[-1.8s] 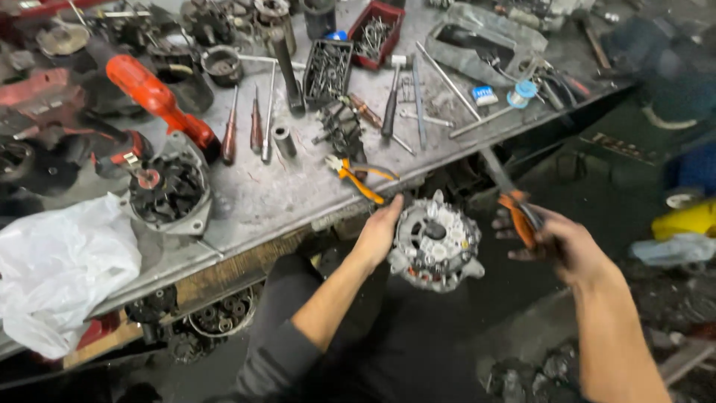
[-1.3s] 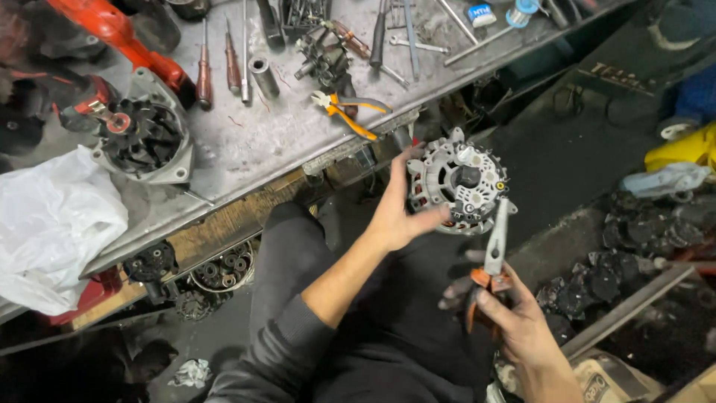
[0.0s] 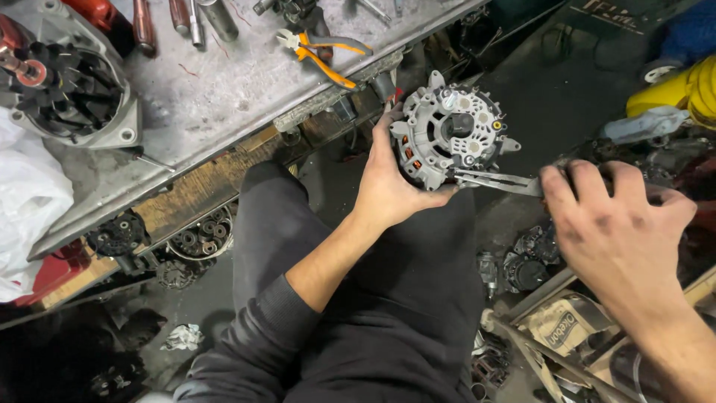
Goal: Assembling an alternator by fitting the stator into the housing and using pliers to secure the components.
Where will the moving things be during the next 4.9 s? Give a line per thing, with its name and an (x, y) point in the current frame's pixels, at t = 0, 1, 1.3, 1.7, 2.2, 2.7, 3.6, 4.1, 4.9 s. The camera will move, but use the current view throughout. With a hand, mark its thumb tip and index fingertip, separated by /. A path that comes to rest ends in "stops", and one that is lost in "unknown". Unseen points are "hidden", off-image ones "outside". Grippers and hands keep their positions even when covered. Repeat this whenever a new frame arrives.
silver alternator housing with stator: (452, 134) (452, 134) (458, 133) (459, 134) (436, 132) (435, 139) (425, 123) stops
needle-nose pliers with orange and black handles: (535, 187) (543, 213) (522, 226) (518, 216) (461, 210) (490, 206) (464, 193) (448, 193) (439, 195)
left hand: (453, 191)/(395, 107) (451, 181)/(396, 103) (453, 168)/(424, 101) (456, 163)/(429, 87) (436, 162)/(419, 99) (423, 155)/(436, 108) (412, 143)/(417, 96) (420, 159)/(423, 93) (416, 157)/(435, 96)
right hand: (572, 205)/(554, 170) (556, 245)/(557, 191) (516, 252)/(521, 226) (511, 228)/(527, 203) (452, 234)/(458, 220) (467, 219)/(468, 209) (451, 202)/(448, 194) (445, 198)/(432, 196) (436, 201)/(424, 201)

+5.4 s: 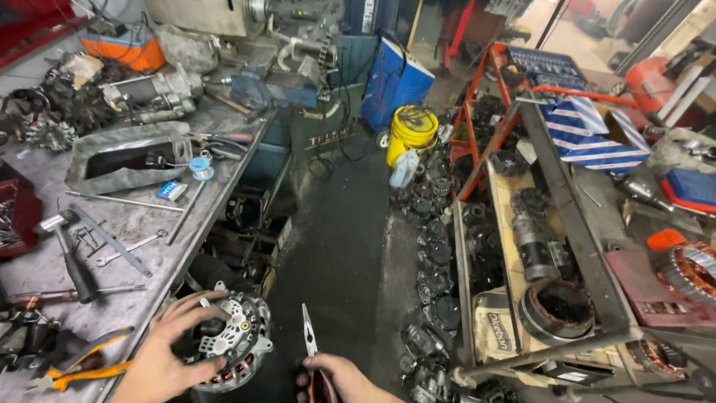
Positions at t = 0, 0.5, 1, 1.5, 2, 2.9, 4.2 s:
silver alternator housing with stator: (227, 339) (231, 346) (230, 329) (235, 330) (236, 325) (242, 327) (235, 328)
needle-nose pliers with orange and black handles: (312, 355) (312, 364) (317, 363) (328, 352) (320, 385) (331, 329) (329, 316)
left hand: (219, 367)/(222, 316) (256, 336)/(230, 314) (262, 339)/(228, 311) (254, 363)/(237, 333) (257, 338)/(234, 326) stops
right hand: (310, 363)/(303, 368) (310, 369)/(303, 374) (314, 366)/(308, 380) (330, 367)/(318, 363) outside/(311, 396) (352, 341)/(326, 316) (360, 326)/(323, 298)

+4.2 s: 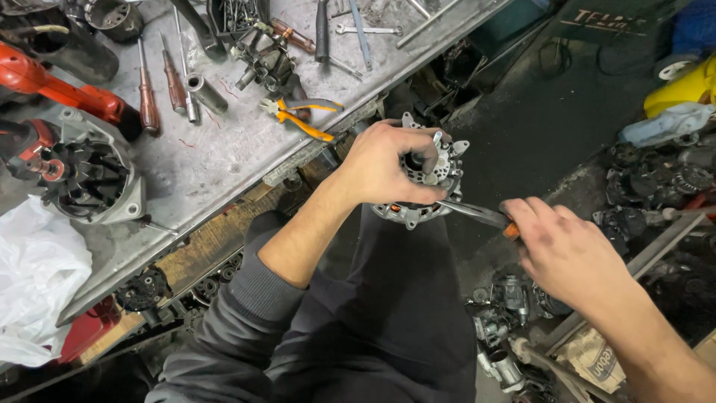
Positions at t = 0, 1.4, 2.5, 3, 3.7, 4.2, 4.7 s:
silver alternator housing with stator: (417, 171) (407, 190) (404, 190) (410, 186) (415, 197) (410, 182) (426, 186)
needle-nose pliers with orange and black handles: (501, 223) (486, 238) (459, 232) (460, 235) (442, 233) (479, 236) (498, 259)
left hand: (438, 196)/(420, 172) (421, 205)/(405, 189) (388, 185)/(409, 165) (397, 218)/(418, 171) (394, 221)/(428, 177) (435, 206)/(407, 155) (427, 219)/(435, 160)
right hand: (527, 256)/(510, 202) (467, 256)/(466, 235) (435, 235)/(444, 219) (443, 242)/(450, 222) (424, 242)/(441, 220) (459, 254)/(464, 231) (501, 285)/(500, 244)

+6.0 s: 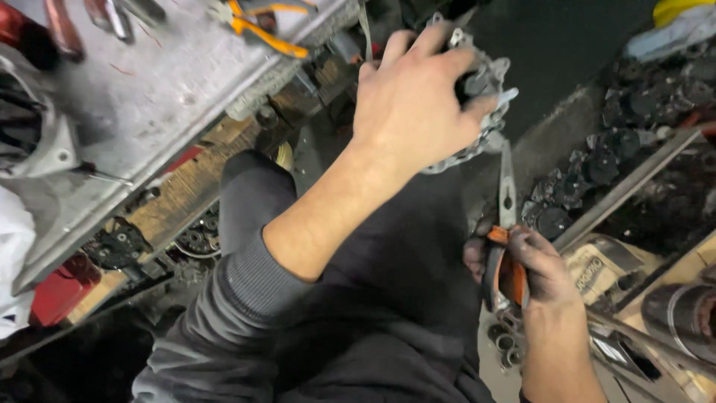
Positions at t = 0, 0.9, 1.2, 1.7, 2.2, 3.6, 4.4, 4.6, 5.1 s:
silver alternator housing with stator: (453, 101) (444, 100) (427, 178) (418, 173) (417, 175) (380, 128) (430, 126) stops
needle-nose pliers with orange and black handles: (507, 227) (545, 169) (547, 230) (548, 232) (544, 246) (534, 231) (521, 203) stops
left hand: (489, 113)/(475, 68) (416, 89)/(393, 47) (384, 120)/(384, 111) (362, 111)/(380, 112) (351, 112)/(378, 110) (312, 137)/(311, 91) (383, 147)/(367, 91) stops
right hand: (516, 243)/(487, 234) (517, 181)/(530, 143) (523, 254)/(531, 212) (515, 256)/(524, 215) (510, 272)/(509, 231) (509, 251)/(517, 215) (529, 232)/(536, 183) (529, 229)/(535, 181) (531, 224)/(534, 177)

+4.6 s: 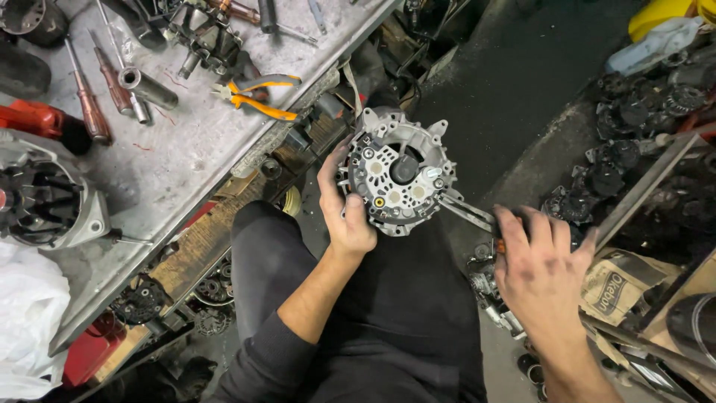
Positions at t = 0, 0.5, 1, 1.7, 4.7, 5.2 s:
silver alternator housing with stator: (397, 171) (397, 173) (394, 172) (399, 179) (387, 153) (388, 180)
needle-nose pliers with orange and black handles: (494, 227) (494, 225) (486, 244) (502, 216) (447, 219) (515, 235)
left hand: (358, 193)/(340, 147) (357, 194)/(340, 148) (352, 197)/(337, 151) (359, 203)/(342, 155) (383, 165)/(356, 115) (383, 175)/(354, 125)
right hand: (507, 252)/(503, 208) (507, 248)/(500, 205) (484, 255)/(494, 226) (510, 241)/(507, 201) (441, 234)/(439, 206) (521, 257)/(505, 227)

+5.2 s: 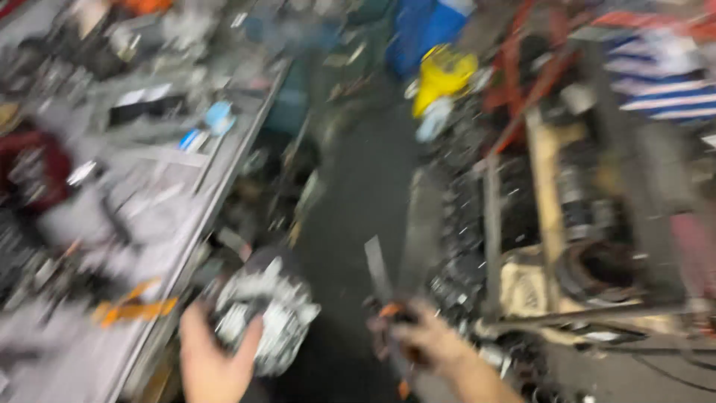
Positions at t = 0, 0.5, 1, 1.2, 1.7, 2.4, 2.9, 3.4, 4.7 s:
silver alternator housing with stator: (264, 318) (268, 304) stops
needle-nose pliers with orange and black handles: (390, 308) (402, 307) (392, 339) (380, 353) (366, 352) (357, 356) (346, 371) (385, 317) (391, 318)
left hand: (258, 316)/(214, 289) (269, 306)/(230, 284) (270, 306)/(228, 280) (272, 307)/(231, 280) (274, 309)/(233, 283) (272, 306)/(229, 283) (274, 306)/(229, 282) (276, 310)/(234, 282) (275, 313)/(232, 284)
right hand: (401, 325)/(384, 304) (398, 329)/(390, 298) (395, 357)/(383, 338) (387, 367)/(368, 359) (371, 373)/(355, 360) (351, 376)/(347, 365) (334, 387)/(332, 375) (395, 342)/(385, 338) (401, 339)/(387, 329)

